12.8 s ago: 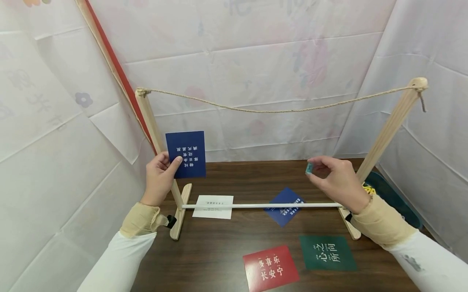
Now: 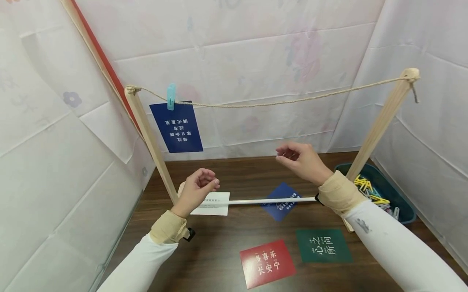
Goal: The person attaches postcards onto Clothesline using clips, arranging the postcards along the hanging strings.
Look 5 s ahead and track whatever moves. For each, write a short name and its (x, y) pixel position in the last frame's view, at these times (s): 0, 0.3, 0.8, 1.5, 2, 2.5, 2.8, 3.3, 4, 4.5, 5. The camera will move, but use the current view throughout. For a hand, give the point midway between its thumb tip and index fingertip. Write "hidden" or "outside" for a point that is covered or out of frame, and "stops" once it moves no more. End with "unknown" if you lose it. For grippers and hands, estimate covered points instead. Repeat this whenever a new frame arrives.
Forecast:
red postcard with white text: (268, 264) (268, 264) (268, 264) (268, 264) (268, 264) (268, 264) (268, 264) (268, 262) (267, 261) (265, 254) (264, 253)
left hand: (210, 180) (216, 186) (227, 200) (240, 217) (249, 232) (255, 246) (258, 253) (264, 264) (262, 264) (256, 258) (255, 257)
right hand: (271, 156) (274, 159) (280, 164) (288, 171) (293, 176) (299, 179) (303, 182) (308, 187) (314, 193) (325, 195) (338, 195)

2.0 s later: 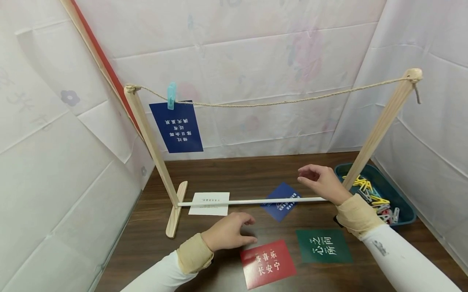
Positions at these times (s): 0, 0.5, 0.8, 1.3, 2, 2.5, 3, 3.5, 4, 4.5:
red postcard with white text: (268, 264) (268, 264) (268, 264) (268, 263) (267, 262) (266, 255) (264, 254) (264, 253) (263, 250) (261, 245)
left hand: (249, 233) (255, 247) (258, 255) (265, 265) (262, 265) (257, 259) (255, 259) (255, 257) (253, 252) (251, 242)
right hand: (293, 177) (300, 180) (304, 183) (308, 188) (315, 194) (326, 196) (339, 196) (353, 192) (358, 188) (362, 190)

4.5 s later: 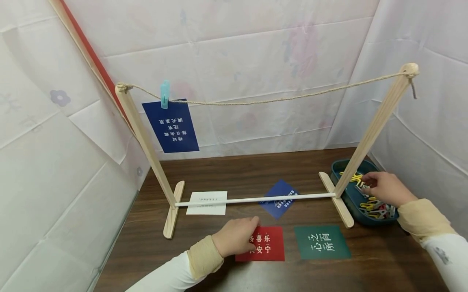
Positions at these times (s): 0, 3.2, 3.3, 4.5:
red postcard with white text: (260, 244) (257, 227) (258, 226) (251, 195)
left hand: (250, 241) (245, 229) (245, 228) (239, 199)

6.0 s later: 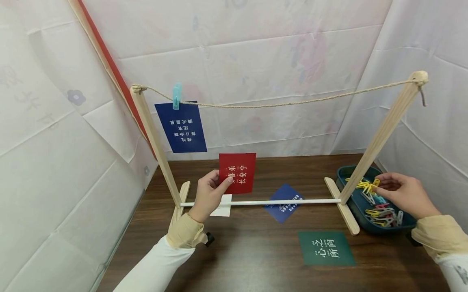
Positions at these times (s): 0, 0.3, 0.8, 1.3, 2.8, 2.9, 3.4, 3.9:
red postcard with white text: (237, 174) (234, 170) (230, 166) (226, 163) (220, 156) (219, 155) (218, 153) (219, 150)
yellow clip: (375, 186) (374, 184) (374, 186) (368, 185) (340, 184) (338, 183) (329, 181) (318, 179)
left hand: (226, 177) (222, 174) (219, 169) (216, 166) (210, 159) (210, 158) (209, 157) (209, 155)
right hand: (370, 185) (370, 184) (369, 186) (365, 186) (336, 185) (334, 185) (325, 183) (315, 181)

